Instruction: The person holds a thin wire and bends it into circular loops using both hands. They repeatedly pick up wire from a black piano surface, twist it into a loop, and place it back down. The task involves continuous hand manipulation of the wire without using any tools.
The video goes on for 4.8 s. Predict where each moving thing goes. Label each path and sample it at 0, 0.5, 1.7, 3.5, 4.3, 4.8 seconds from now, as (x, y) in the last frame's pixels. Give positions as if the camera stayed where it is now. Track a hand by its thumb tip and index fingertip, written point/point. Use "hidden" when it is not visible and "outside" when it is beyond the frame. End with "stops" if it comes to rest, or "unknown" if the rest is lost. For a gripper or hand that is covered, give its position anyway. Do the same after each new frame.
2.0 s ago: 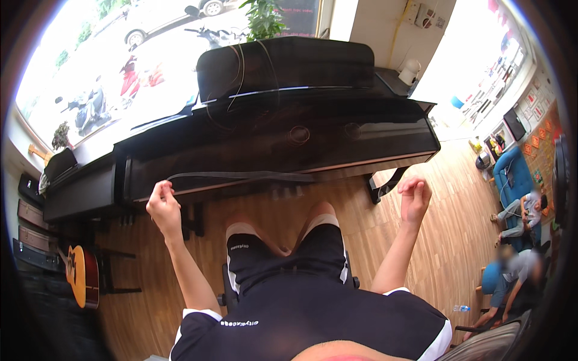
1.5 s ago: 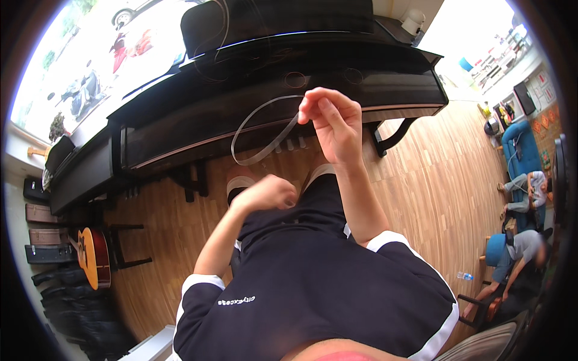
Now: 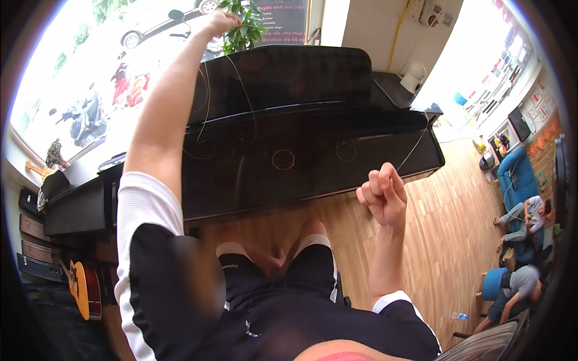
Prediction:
thin silver wire string: (418, 143) (371, 53) (305, 87) (269, 112) hidden hidden
copper-colored wire string: (283, 160) (283, 160) (283, 160) (283, 160) (284, 160) (270, 207)
left hand: (230, 25)/(237, 26) (253, 24)/(257, 29) (275, 124)/(276, 126) (271, 143)/(270, 140) (273, 173)/(273, 160) (261, 203)/(257, 194)
right hand: (389, 180)/(384, 191) (316, 114)/(330, 124) (348, 31)/(340, 43) (292, 56)/(290, 52) (295, 168)/(294, 164) (287, 202)/(286, 201)

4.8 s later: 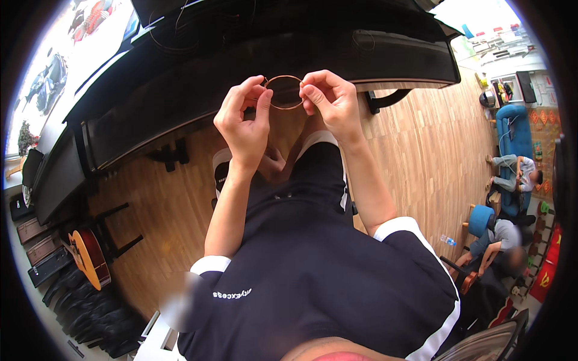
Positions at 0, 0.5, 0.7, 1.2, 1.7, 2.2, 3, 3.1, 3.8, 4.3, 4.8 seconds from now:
copper-colored wire string: (284, 92) (294, 118) (302, 119) (309, 109) (318, 124) (321, 130) (307, 119) (305, 120) (308, 124) (307, 112) (294, 116)
left hand: (268, 90)/(262, 78) (277, 109)/(272, 100) (284, 113)/(280, 103) (301, 123)/(305, 115) (303, 131)/(308, 116) (299, 142)/(306, 128) (297, 123)/(296, 110) (297, 122)/(296, 111) (253, 111)/(262, 92) (270, 117)/(270, 106) (283, 114)/(289, 114)
right hand: (303, 87)/(301, 87) (313, 116)/(310, 108) (317, 116)/(315, 112) (323, 117)/(320, 114) (336, 114)/(331, 110) (344, 115)/(335, 114) (330, 115)/(322, 118) (328, 115)/(321, 119) (328, 116)/(322, 116) (325, 112)/(322, 114) (313, 116)/(311, 121)

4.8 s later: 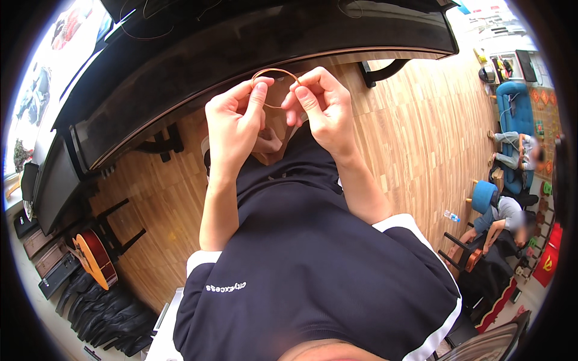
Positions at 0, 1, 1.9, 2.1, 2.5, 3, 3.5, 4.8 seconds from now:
copper-colored wire string: (275, 88) (278, 93) (263, 79) (259, 80) (282, 97) (288, 104) (252, 75) (289, 104)
left hand: (265, 87)/(272, 87) (226, 86)/(242, 89) (237, 83)/(239, 68) (234, 82)/(238, 72) (260, 92)/(264, 85) (272, 100)/(279, 96) (228, 82)/(234, 79) (273, 99)/(274, 98)
right hand: (297, 86)/(296, 91) (299, 84)/(292, 78) (337, 64)/(325, 70) (331, 80)/(320, 89) (294, 94)/(296, 83) (296, 91)/(291, 87) (352, 63)/(338, 58) (300, 99)/(302, 78)

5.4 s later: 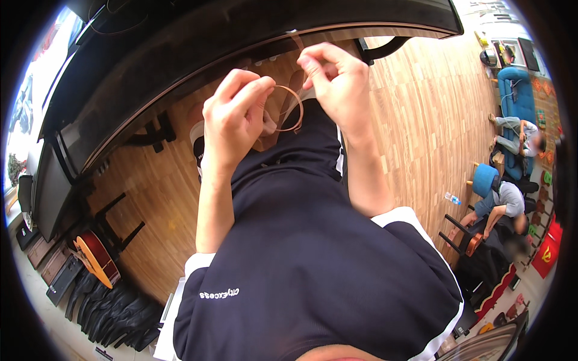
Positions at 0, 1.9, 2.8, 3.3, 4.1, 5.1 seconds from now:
copper-colored wire string: (282, 107) (261, 88) (222, 48) (268, 56) (263, 80) (272, 24)
left hand: (268, 86)/(269, 82) (251, 72)/(253, 75) (213, 57)/(220, 57) (249, 55)/(251, 48) (272, 66)/(275, 79) (242, 29)/(253, 27)
right hand: (305, 58)/(304, 61) (310, 49)/(305, 54) (361, 57)/(352, 57) (277, 40)/(272, 32) (273, 32)/(266, 30) (290, 8)/(288, 9)

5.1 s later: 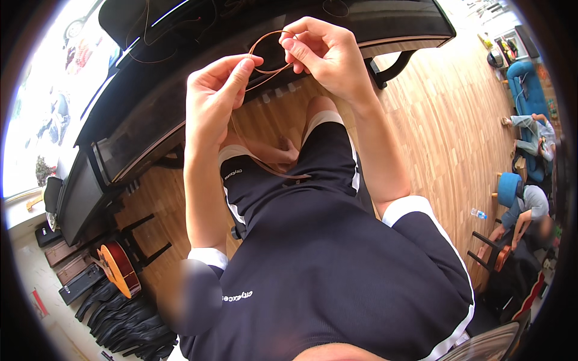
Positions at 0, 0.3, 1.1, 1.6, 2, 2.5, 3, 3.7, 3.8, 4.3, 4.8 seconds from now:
copper-colored wire string: (272, 56) (258, 51) (257, 47) (270, 49) (281, 57) (283, 59) (287, 73) (265, 60) (261, 60) (265, 66) (274, 58)
left hand: (250, 61)/(259, 60) (230, 56)/(243, 54) (242, 61)/(252, 62) (259, 67)/(262, 64) (262, 71)/(260, 66) (265, 75)/(263, 69) (266, 79)/(267, 73) (248, 73)/(250, 73) (247, 73)/(252, 73) (254, 75)/(264, 82) (266, 75)/(276, 75)
right hand: (284, 42)/(283, 43) (270, 77)/(267, 73) (301, 50)/(299, 50) (283, 59)/(273, 62) (286, 63)/(276, 64) (287, 68)/(277, 68) (274, 81)/(279, 77) (290, 84)/(285, 78) (294, 79)/(289, 76) (305, 58)/(300, 54) (288, 69)/(282, 62)

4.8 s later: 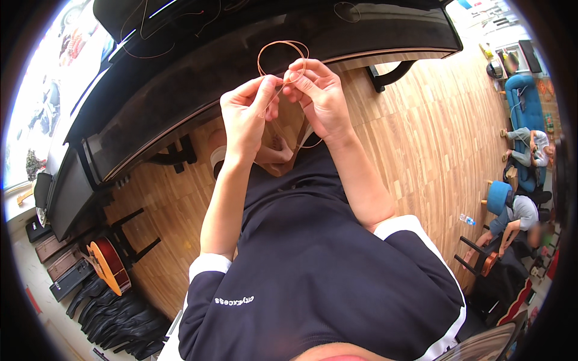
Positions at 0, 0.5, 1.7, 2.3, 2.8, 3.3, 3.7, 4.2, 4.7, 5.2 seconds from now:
copper-colored wire string: (282, 61) (284, 61) (291, 90) (286, 117) (288, 107) (283, 106) (306, 97) (309, 106) (324, 139) (268, 66)
left hand: (272, 79)/(283, 80) (271, 79)/(273, 75) (252, 80)/(254, 82) (273, 90)/(272, 86) (270, 79)/(267, 86) (258, 82)/(257, 82) (248, 80)/(247, 77) (202, 99)/(206, 111) (199, 172)/(193, 174) (147, 122)/(155, 121)
right hand: (296, 75)/(291, 66) (281, 84)/(278, 73) (325, 74)/(318, 72) (305, 106)/(299, 107) (304, 98)/(292, 105) (323, 88)/(308, 99) (347, 85)/(320, 103) (339, 103)/(337, 107) (375, 79)/(370, 72) (437, 101)/(431, 97)

